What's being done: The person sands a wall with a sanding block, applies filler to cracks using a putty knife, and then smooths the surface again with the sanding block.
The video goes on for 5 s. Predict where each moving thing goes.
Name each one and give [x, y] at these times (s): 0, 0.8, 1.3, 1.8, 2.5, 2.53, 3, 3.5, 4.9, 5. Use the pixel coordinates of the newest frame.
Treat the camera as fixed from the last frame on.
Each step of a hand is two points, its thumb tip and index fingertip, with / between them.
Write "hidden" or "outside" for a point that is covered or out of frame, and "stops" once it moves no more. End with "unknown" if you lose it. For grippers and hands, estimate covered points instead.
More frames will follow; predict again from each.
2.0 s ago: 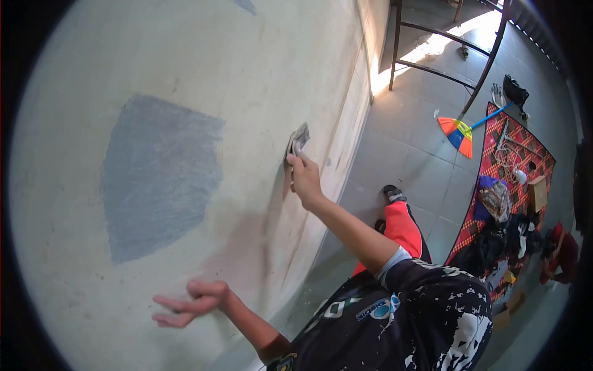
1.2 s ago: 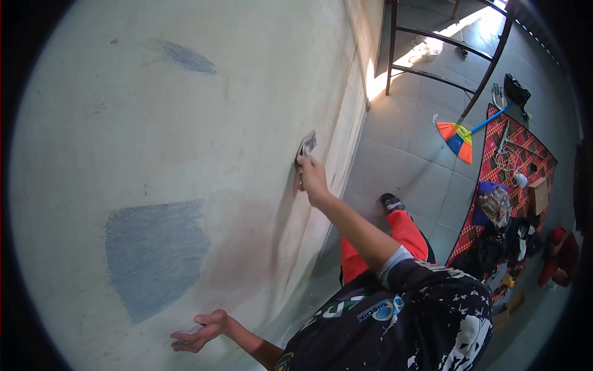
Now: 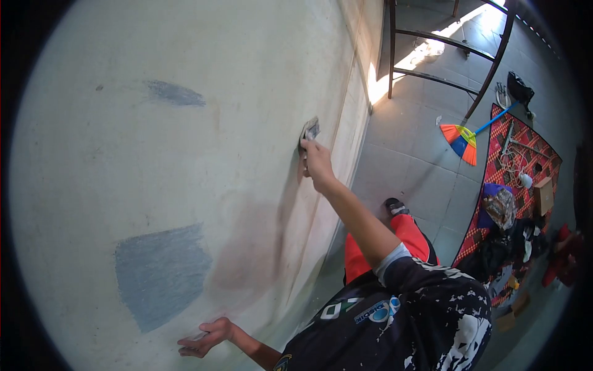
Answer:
folded gray sandpaper: [309, 132] [310, 128] [325, 107] [329, 101] [329, 90] [328, 91] [312, 103] [310, 97] [314, 87] [297, 115]
right hand: [306, 137]/[298, 147] [305, 137]/[298, 145] [320, 111]/[317, 120] [321, 102]/[316, 109] [319, 95]/[314, 103] [317, 98]/[312, 106] [308, 112]/[302, 117] [301, 108]/[301, 107] [305, 95]/[301, 100] [288, 132]/[295, 115]

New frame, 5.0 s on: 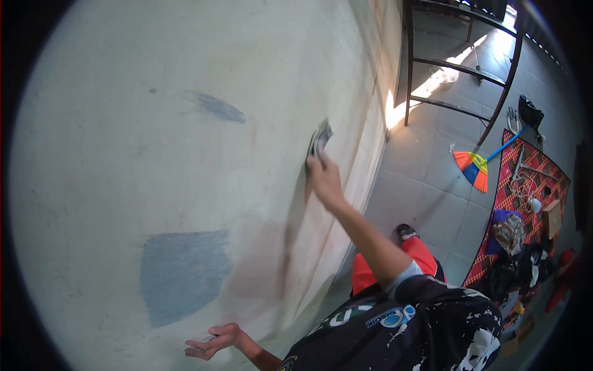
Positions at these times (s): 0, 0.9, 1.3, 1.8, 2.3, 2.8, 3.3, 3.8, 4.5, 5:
folded gray sandpaper: [321, 139] [318, 141] [317, 140] [326, 108] [335, 88] [338, 99] [326, 109] [335, 80] [323, 97] [332, 78]
right hand: [311, 154]/[319, 139] [310, 162]/[313, 156] [309, 161]/[315, 148] [313, 129]/[310, 130] [324, 98]/[324, 103] [335, 106]/[328, 111] [323, 117]/[318, 124] [330, 89]/[328, 93] [319, 109]/[321, 105] [329, 90]/[327, 97]

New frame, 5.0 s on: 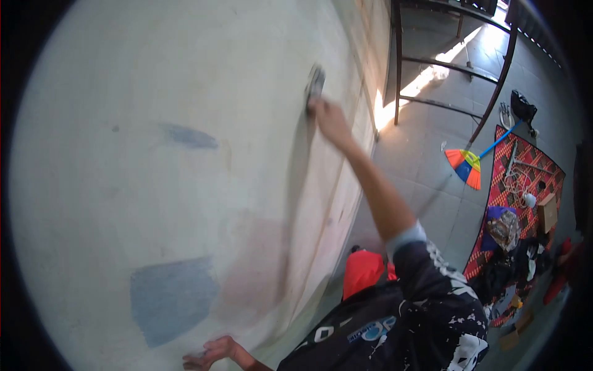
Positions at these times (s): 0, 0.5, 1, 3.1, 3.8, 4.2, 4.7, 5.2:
folded gray sandpaper: [315, 85] [315, 69] [284, 188] [452, 229] [350, 228] [210, 340] [183, 324] [192, 337]
left hand: [203, 342]/[184, 355] [202, 343]/[183, 355] [207, 343]/[185, 354] [370, 318]/[367, 316] outside stops
right hand: [311, 99]/[311, 105] [304, 85]/[304, 93] [287, 198]/[284, 208] [447, 238]/[449, 229] [347, 244]/[347, 228] [220, 349]/[211, 336] [191, 332]/[193, 313] [204, 345]/[195, 333]

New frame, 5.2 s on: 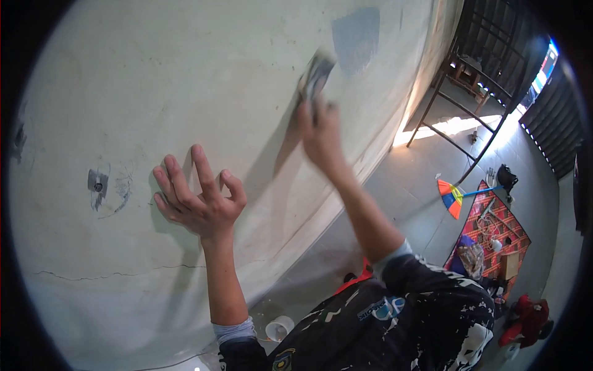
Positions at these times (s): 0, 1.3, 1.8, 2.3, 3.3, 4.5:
folded gray sandpaper: [315, 79] [357, 83] [349, 101] [357, 97] [376, 96] [369, 121]
left hand: [221, 169]/[193, 143] [229, 158]/[194, 146] [232, 167]/[203, 156] stops
right hand: [302, 104]/[320, 79] [347, 96]/[359, 87] [340, 110]/[355, 98] [348, 105]/[356, 101] [368, 100]/[360, 106] [365, 121]/[356, 129]

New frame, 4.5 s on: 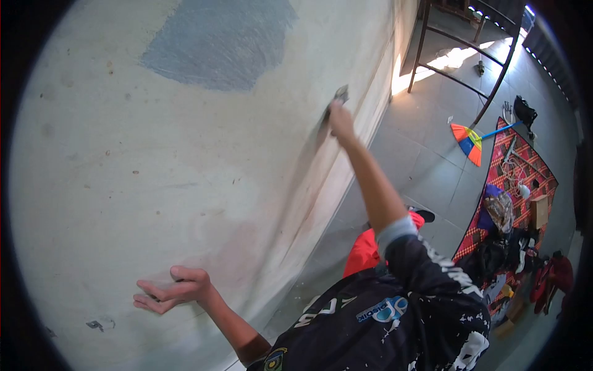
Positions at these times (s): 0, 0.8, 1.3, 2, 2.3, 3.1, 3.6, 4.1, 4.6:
folded gray sandpaper: [340, 96] [346, 102] [331, 128] [336, 137] [335, 135] [334, 140] [317, 156] [316, 157] [329, 155]
right hand: [333, 99]/[327, 110] [340, 103]/[333, 116] [328, 132]/[324, 137] [328, 138]/[320, 152] [330, 136]/[322, 146] [328, 138]/[320, 150] [313, 152]/[305, 164] [308, 157]/[301, 169] [322, 152]/[312, 166]

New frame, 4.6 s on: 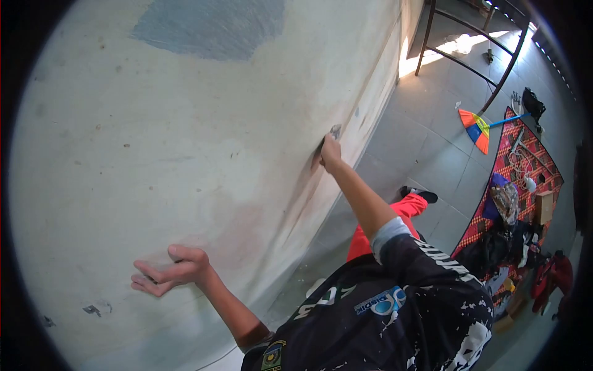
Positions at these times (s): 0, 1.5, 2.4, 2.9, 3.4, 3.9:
folded gray sandpaper: [334, 133] [331, 99] [395, 186] [457, 207] [420, 189] [452, 221]
left hand: [167, 244]/[135, 261] [170, 247]/[137, 262] [228, 239]/[197, 245] [357, 312]/[360, 313] [367, 307]/[367, 306] [401, 313]/[405, 310]
right hand: [327, 129]/[316, 143] [314, 108]/[315, 111] [390, 196]/[390, 199] [452, 208]/[453, 213] [419, 199]/[422, 194] [455, 233]/[460, 223]

